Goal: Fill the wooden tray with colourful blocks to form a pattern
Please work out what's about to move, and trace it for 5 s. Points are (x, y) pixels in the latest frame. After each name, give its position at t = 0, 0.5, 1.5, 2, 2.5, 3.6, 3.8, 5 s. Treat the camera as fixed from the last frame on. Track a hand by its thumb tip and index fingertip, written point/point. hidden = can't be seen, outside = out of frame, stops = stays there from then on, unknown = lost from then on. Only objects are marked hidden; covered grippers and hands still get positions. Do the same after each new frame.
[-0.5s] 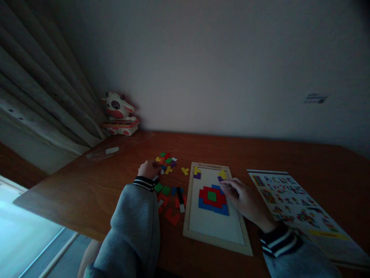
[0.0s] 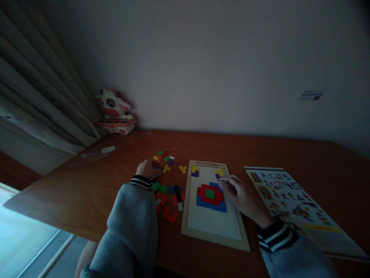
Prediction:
blue L-shaped block: hidden (169, 158) (202, 173) (198, 168) (199, 170) (204, 183) stops
left hand: (159, 171)/(158, 166) (172, 162)/(171, 157) (201, 177)/(202, 172) (199, 170)/(196, 168) (198, 173)/(198, 171) (200, 211)/(205, 188) stops
right hand: (221, 185)/(218, 182) (221, 184)/(218, 182) (223, 182)/(220, 181) (224, 182)/(220, 181) (224, 182)/(222, 177) (219, 213)/(215, 185) (219, 211)/(215, 185) (253, 220)/(249, 201)

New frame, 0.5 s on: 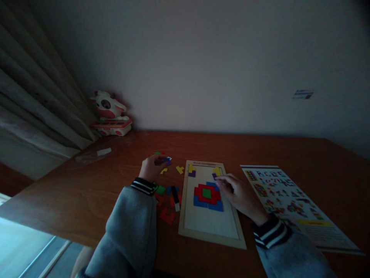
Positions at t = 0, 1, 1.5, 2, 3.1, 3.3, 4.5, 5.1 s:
blue L-shaped block: (166, 159) (199, 173) (195, 168) (196, 170) (201, 183) stops
black bar block: hidden hidden hidden hidden hidden hidden (247, 209) (222, 193)
left hand: (169, 163)/(168, 158) (197, 177)/(199, 172) (195, 170)/(193, 168) (195, 173)/(195, 171) (197, 211)/(202, 188) stops
right hand: (218, 183)/(215, 181) (220, 181)/(216, 180) (220, 181)/(217, 180) (221, 181)/(218, 177) (216, 212)/(212, 184) (216, 211)/(212, 185) (250, 218)/(245, 199) (224, 202)/(220, 186)

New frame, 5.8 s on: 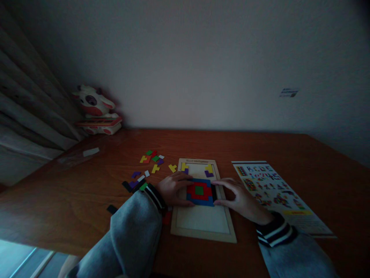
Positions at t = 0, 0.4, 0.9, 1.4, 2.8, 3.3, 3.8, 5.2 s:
black bar block: hidden hidden hidden hidden (168, 193) (168, 193) (168, 195) (184, 191)
left hand: (192, 208)/(194, 185) (192, 207)/(195, 185) (191, 207)/(195, 185) (192, 208)/(195, 185) (146, 178)/(146, 175) (173, 207)/(169, 190) (172, 205)/(172, 193) (182, 200)/(187, 185)
right hand: (215, 202)/(212, 183) (215, 201)/(212, 183) (215, 202)/(212, 183) (215, 201)/(212, 183) (221, 186)/(218, 182) (221, 186)/(218, 182) (221, 186)/(217, 183) (219, 201)/(214, 186)

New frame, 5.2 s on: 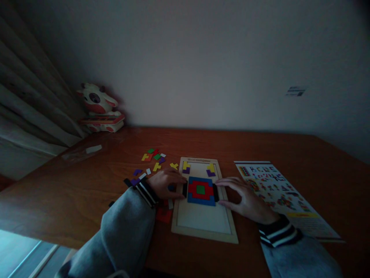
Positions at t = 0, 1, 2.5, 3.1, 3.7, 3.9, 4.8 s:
purple L-shaped block: (210, 174) (210, 174) (216, 167) hidden hidden hidden hidden
left hand: (184, 198)/(188, 184) (184, 184)/(187, 178) (187, 174)/(190, 173) (189, 175)/(191, 174) (176, 164)/(179, 161) (182, 169)/(186, 166) (183, 171)/(188, 170)
right hand: (220, 201)/(216, 185) (219, 200)/(215, 186) (219, 166)/(216, 166) (222, 168)/(221, 166) (217, 171)/(212, 167) (218, 172)/(211, 166) (216, 178)/(211, 175)

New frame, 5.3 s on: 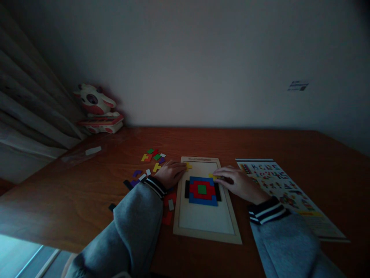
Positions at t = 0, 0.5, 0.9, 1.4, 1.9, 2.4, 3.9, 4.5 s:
yellow T-shaped block: (188, 166) (189, 166) (189, 166) (189, 167) (189, 167) (188, 168) (187, 176) (189, 175)

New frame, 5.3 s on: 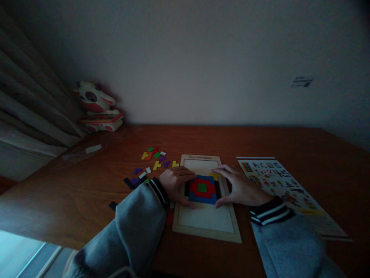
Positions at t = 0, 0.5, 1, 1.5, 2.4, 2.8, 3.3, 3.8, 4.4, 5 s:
left hand: (193, 207)/(198, 177) (194, 205)/(197, 179) (195, 203)/(196, 179) (194, 203)/(196, 179) (194, 199)/(196, 177) (188, 202)/(192, 174) (184, 196)/(190, 175) (185, 195)/(190, 177) (186, 194)/(191, 177) (186, 188)/(191, 174)
right hand: (217, 206)/(211, 172) (214, 206)/(208, 174) (213, 204)/(209, 173) (215, 205)/(209, 173) (214, 204)/(209, 172) (217, 200)/(212, 171) (222, 199)/(216, 172) (221, 198)/(216, 173) (221, 197)/(216, 173) (221, 193)/(216, 172)

